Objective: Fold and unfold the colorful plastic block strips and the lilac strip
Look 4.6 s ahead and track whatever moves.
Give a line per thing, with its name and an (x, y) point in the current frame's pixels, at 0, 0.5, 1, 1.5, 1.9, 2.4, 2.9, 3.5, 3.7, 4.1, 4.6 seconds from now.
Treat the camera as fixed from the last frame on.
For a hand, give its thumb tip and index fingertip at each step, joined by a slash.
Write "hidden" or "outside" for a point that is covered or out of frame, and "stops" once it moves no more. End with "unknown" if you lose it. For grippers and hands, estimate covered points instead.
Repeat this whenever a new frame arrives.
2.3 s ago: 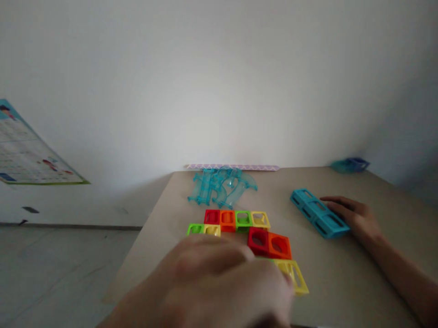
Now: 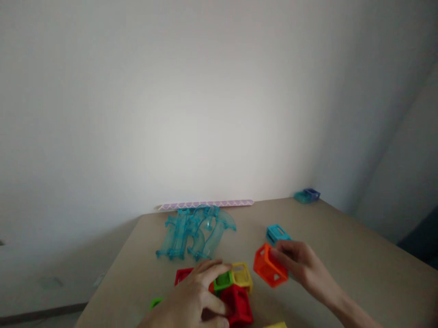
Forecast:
orange cube block: (270, 265) (189, 250) (181, 243) (177, 241) (178, 242) (189, 248) (184, 247) (185, 260) (182, 261) (181, 257) (174, 258)
orange cube block: (206, 281) (206, 281) (202, 278) (200, 268) (196, 271) (203, 270) (212, 237) (199, 243) (199, 246) (201, 248) (196, 249)
red cube block: (238, 305) (198, 310) stops
green cube block: (223, 281) (223, 281) (217, 284) (211, 288) (200, 299) (201, 289) (201, 280) stops
left hand: (226, 327)/(230, 320) (193, 255)/(189, 249) (186, 241)/(186, 250) (183, 240)/(183, 249) (182, 244)/(185, 245) (194, 253)/(193, 253) (190, 251)/(189, 245) (191, 255)/(195, 254) (192, 256)/(192, 251) (198, 264)/(190, 243) (184, 255)/(183, 239)

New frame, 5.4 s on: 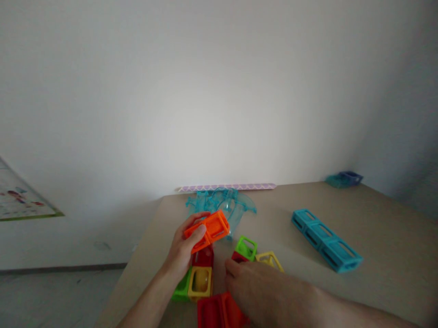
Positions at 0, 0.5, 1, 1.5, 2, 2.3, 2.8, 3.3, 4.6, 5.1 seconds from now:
blue block strip: (325, 240) (325, 240) (325, 240) (325, 240) (325, 240) (325, 240) (325, 240) (325, 240) (318, 243) (347, 262)
orange cube block: (196, 236) (194, 236) (198, 277) (186, 252) (194, 235) (197, 233) (197, 232) (232, 229) (321, 214) (306, 228)
orange cube block: (217, 226) (215, 227) (216, 302) (204, 255) (213, 228) (216, 224) (217, 227) (257, 233) (345, 224) (323, 226)
orange cube block: (235, 312) (231, 307) (240, 317) (234, 252) (230, 219) (234, 216) (238, 222) (283, 239) (370, 238) (338, 224)
red cube block: (210, 313) (207, 302) stops
left hand: (206, 225)/(208, 214) (196, 227)/(207, 219) (192, 289)/(221, 281) (183, 243)/(204, 233) (202, 226)/(209, 220) (206, 230)/(205, 216) (209, 239)/(203, 218) (208, 245)/(207, 209) (206, 236)/(215, 226) (202, 235)/(212, 231)
right hand: (237, 320)/(232, 298) (229, 326)/(226, 297) (230, 307)/(234, 303) (224, 244)/(239, 249) (232, 219)/(244, 222) (229, 224)/(234, 202) (228, 239)/(224, 212) (264, 244)/(256, 224) (303, 224)/(301, 209) (346, 268)/(323, 234)

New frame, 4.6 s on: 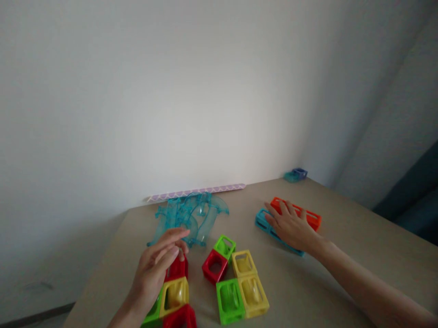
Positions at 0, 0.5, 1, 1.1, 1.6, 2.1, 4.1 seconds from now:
blue block strip: (277, 232) (294, 246) (311, 261) stops
orange cube block: (279, 206) (268, 221) (269, 220) (269, 221) (282, 233) stops
orange cube block: (296, 212) (280, 217) (281, 216) (283, 218) (295, 228) stops
orange cube block: (313, 220) (291, 213) (296, 209) (296, 209) (313, 221) (310, 224) (310, 224)
left hand: (176, 246)/(185, 233) (171, 246)/(183, 240) (169, 246)/(178, 239) (170, 246)/(178, 239) (170, 248)/(175, 242) (171, 248)/(178, 245) (171, 241)/(173, 250)
right hand: (268, 217)/(266, 203) (299, 249)/(281, 223) (287, 227)/(273, 210) (284, 228)/(272, 210) (300, 242)/(286, 221) (299, 240)/(284, 221) unknown

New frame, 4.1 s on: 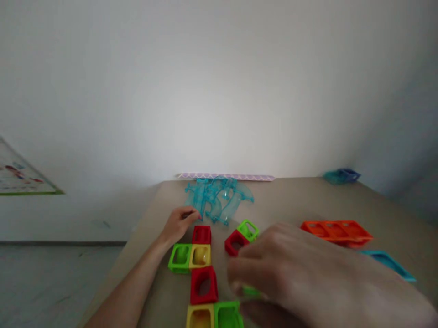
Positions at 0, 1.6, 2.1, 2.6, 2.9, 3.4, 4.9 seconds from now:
red cube block: (236, 243) (181, 206) (193, 242) (190, 210) (186, 212) (185, 213) (164, 252)
red cube block: (201, 235) (201, 236) (209, 221) (208, 202) (205, 205) (202, 210) (156, 286)
red cube block: (203, 284) (203, 284) (203, 284) (203, 284) (203, 284) (203, 284) (212, 278)
left hand: (199, 215)/(200, 222) (177, 206)/(190, 217) (185, 241)/(203, 237) (194, 208)/(198, 210) (188, 208)/(197, 210) (193, 214)/(197, 205) (139, 261)/(168, 263)

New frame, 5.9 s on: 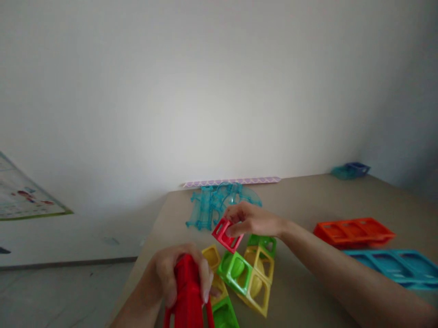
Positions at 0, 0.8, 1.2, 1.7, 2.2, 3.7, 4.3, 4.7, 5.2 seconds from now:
red cube block: (187, 276) (202, 262) (195, 222) (193, 225) (193, 227) (315, 207) (318, 217) stops
red cube block: (188, 312) (216, 289) (212, 213) (210, 217) (211, 220) hidden (339, 214) (339, 218) (339, 218)
red cube block: (227, 234) (223, 215) (229, 205) (228, 208) (229, 214) hidden (363, 214) stops
left hand: (161, 306)/(205, 300) (191, 271)/(218, 257) (205, 213)/(206, 206) (199, 214)/(200, 210) (198, 217)/(201, 212) stops
right hand: (228, 235)/(228, 240) (219, 210)/(233, 216) (225, 199)/(235, 200) (224, 203)/(231, 196) (227, 216)/(220, 206) (330, 212)/(320, 196) (337, 232)/(321, 212) (357, 231)/(345, 204) (354, 252)/(337, 224)

